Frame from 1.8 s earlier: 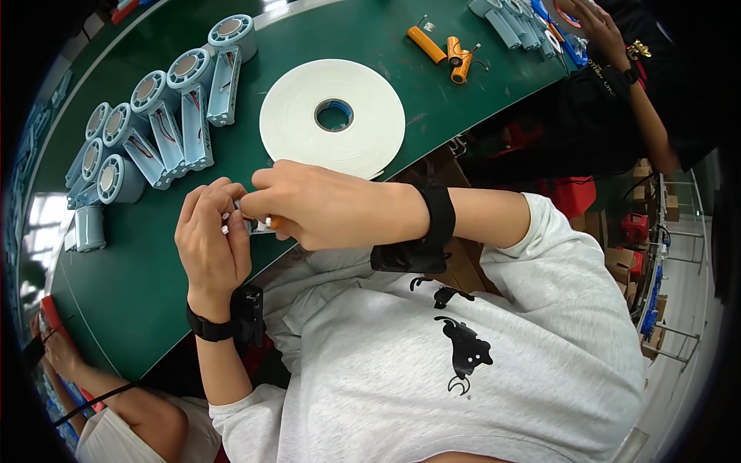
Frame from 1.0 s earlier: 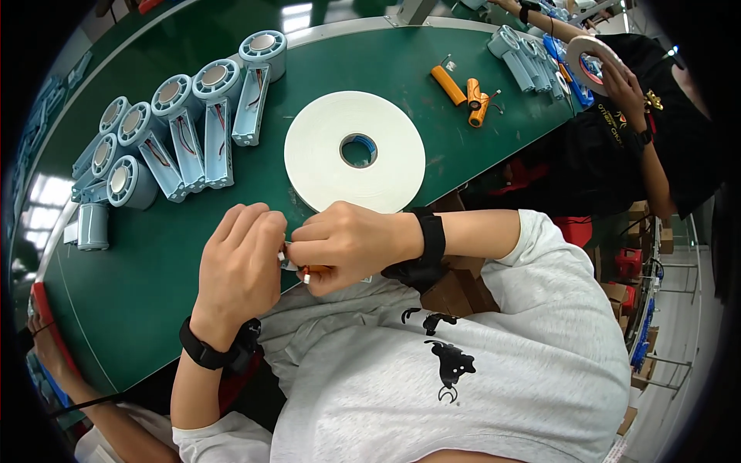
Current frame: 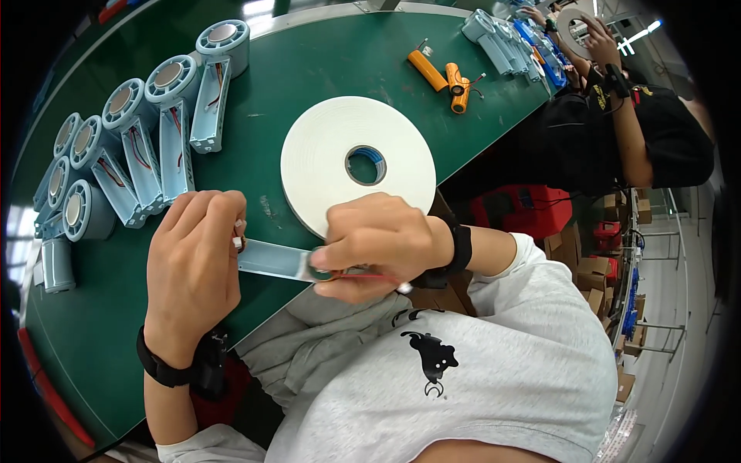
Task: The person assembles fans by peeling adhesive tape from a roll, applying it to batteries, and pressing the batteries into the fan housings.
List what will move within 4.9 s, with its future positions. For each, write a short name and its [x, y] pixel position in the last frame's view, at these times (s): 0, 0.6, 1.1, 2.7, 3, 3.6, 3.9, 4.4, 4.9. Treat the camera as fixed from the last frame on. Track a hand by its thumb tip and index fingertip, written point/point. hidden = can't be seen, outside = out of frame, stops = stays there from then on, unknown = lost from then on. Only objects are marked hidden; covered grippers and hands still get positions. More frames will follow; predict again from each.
white tape roll: [359, 166] [359, 166] [359, 166] [359, 166] [371, 168] [251, 128] [169, 161] [150, 176] [114, 233]
orange battery: [329, 269] [271, 259] [264, 252] hidden outside outside hidden hidden hidden
orange battery: [454, 79] [454, 79] [454, 79] [454, 79] [438, 80] [396, 199] [443, 213] [452, 130] [319, 101]
light blue fan housing: [264, 258] [296, 307] [408, 287] [150, 31] outside stops
left hand: [224, 238]/[238, 217] [220, 232]/[235, 206] [237, 251]/[247, 208] [133, 42]/[140, 21] [336, 269]/[344, 182] [300, 221]/[210, 147] [248, 211]/[129, 155] [229, 242]/[118, 189] [203, 245]/[107, 230]
right hand: [326, 278]/[341, 261] [285, 274]/[275, 260] [286, 264]/[275, 240] [491, 126]/[487, 113] [442, 87]/[423, 73] [351, 253]/[350, 221] [374, 262]/[375, 251] [350, 160]/[329, 99] [228, 105]/[217, 91]

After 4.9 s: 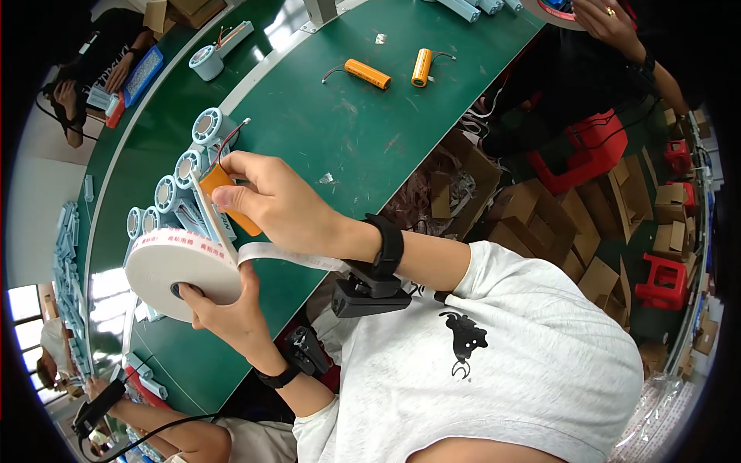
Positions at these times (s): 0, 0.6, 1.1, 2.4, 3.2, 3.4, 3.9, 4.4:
white tape roll: [183, 278] [208, 327] [230, 325] [230, 325] [214, 325] [211, 327] [184, 292] [157, 287]
orange battery: [229, 200] [227, 221] [326, 171] [306, 187] [240, 78] [227, 55] stops
orange battery: [367, 73] [367, 73] [367, 73] [367, 73] [367, 73] [358, 98] [323, 225] [342, 217]
light blue fan housing: [217, 137] [221, 146] [266, 173] [277, 185] [197, 68] [213, 55] stops
left hand: [247, 266]/[185, 273] [223, 331]/[212, 330] [242, 205]/[255, 184] [258, 184]/[258, 178] [230, 341]/[187, 308] [252, 340]/[206, 330] [269, 297]/[189, 294] [226, 256]/[154, 276]
right hand: [212, 199]/[207, 188] [251, 218]/[246, 209] [338, 193]/[312, 179] [294, 188]/[277, 182] [200, 74]/[205, 58] [275, 70]/[279, 52] [298, 272]/[293, 237] [326, 234]/[322, 208]

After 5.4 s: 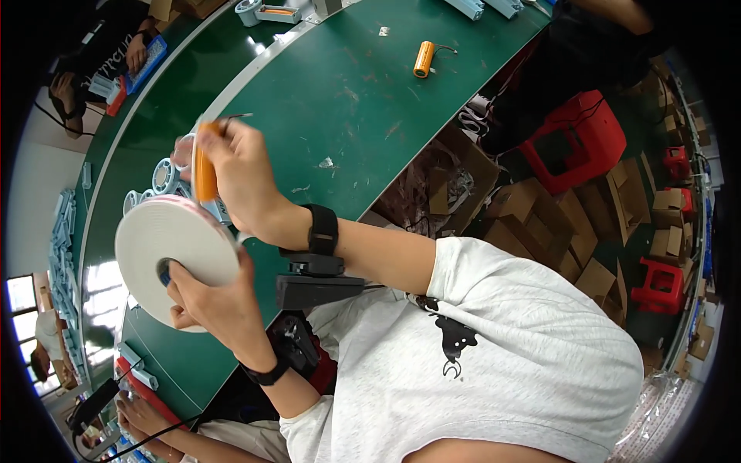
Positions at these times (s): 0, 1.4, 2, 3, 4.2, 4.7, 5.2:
white tape roll: [176, 264] [198, 318] [198, 318] [198, 318] [163, 291] [190, 254] [243, 277]
orange battery: [206, 162] [293, 173] [280, 200] [182, 85] [253, 17] stops
orange battery: [424, 59] [424, 59] [424, 59] [408, 52] [316, 229] [257, 175] [270, 75]
light blue fan housing: [191, 162] [270, 208] [264, 215] [169, 103] [238, 34] stops
left hand: [244, 250]/[179, 257] [263, 224]/[261, 212] [253, 218]/[257, 197] [152, 120]/[148, 95] [225, 275]/[156, 295] [262, 245]/[192, 250] [298, 279]/[232, 275]
right hand: [206, 106]/[197, 113] [298, 188]/[278, 165] [280, 206]/[273, 196] [399, 61]/[419, 64] [316, 268]/[319, 261] [248, 184]/[250, 161] [281, 41]/[274, 47]

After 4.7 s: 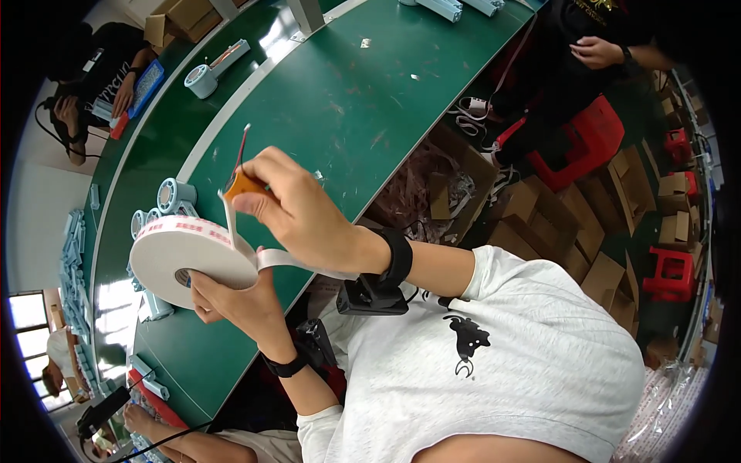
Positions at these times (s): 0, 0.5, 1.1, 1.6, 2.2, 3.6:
white tape roll: [192, 264] [243, 285] [197, 331] [197, 331] [197, 331] [206, 339]
orange battery: [244, 189] [253, 97] [276, 276] [243, 218] [250, 235] [221, 72]
light blue fan housing: [179, 203] [179, 203] [226, 253] [244, 241] [248, 240] [208, 73]
left hand: [260, 255]/[194, 261] [297, 286]/[233, 284] [214, 269]/[212, 244] [241, 252]/[235, 242] [237, 255]/[222, 222] [245, 350]/[204, 337]
right hand: [237, 198]/[240, 177] [260, 65]/[255, 70] [304, 270]/[284, 266] [254, 239]/[237, 212] [258, 240]/[254, 235] [277, 123]/[271, 100]

